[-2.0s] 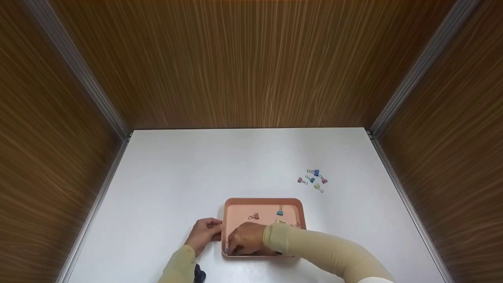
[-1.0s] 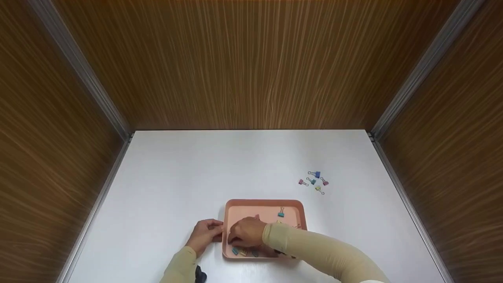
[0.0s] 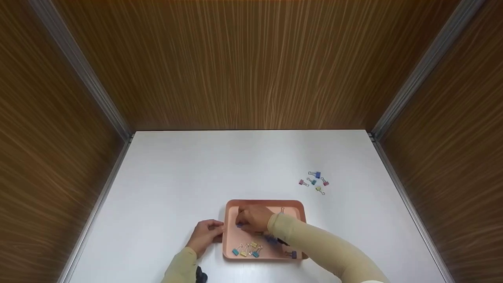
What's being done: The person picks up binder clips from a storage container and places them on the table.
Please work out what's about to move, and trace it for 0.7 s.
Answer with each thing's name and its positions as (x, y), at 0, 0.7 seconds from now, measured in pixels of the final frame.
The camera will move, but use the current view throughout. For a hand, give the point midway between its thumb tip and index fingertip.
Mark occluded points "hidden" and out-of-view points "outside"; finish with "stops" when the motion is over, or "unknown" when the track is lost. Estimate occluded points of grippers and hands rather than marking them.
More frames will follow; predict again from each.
blue binder clip: (239, 225) (248, 200)
right hand: (243, 224) (250, 198)

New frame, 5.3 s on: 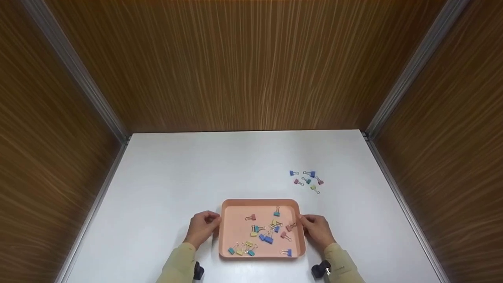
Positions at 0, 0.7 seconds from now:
left hand: (226, 215) (258, 206)

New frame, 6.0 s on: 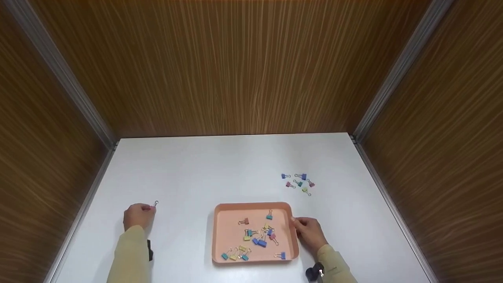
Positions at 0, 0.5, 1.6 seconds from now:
left hand: (158, 206) (157, 204) (226, 189)

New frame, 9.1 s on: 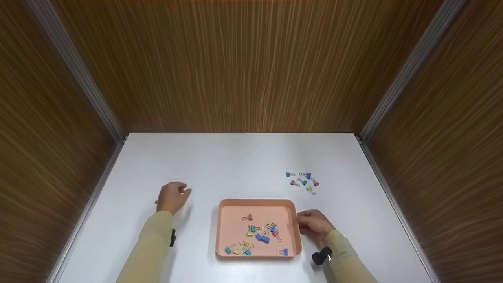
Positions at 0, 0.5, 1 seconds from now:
left hand: (194, 187) (235, 188) (260, 198)

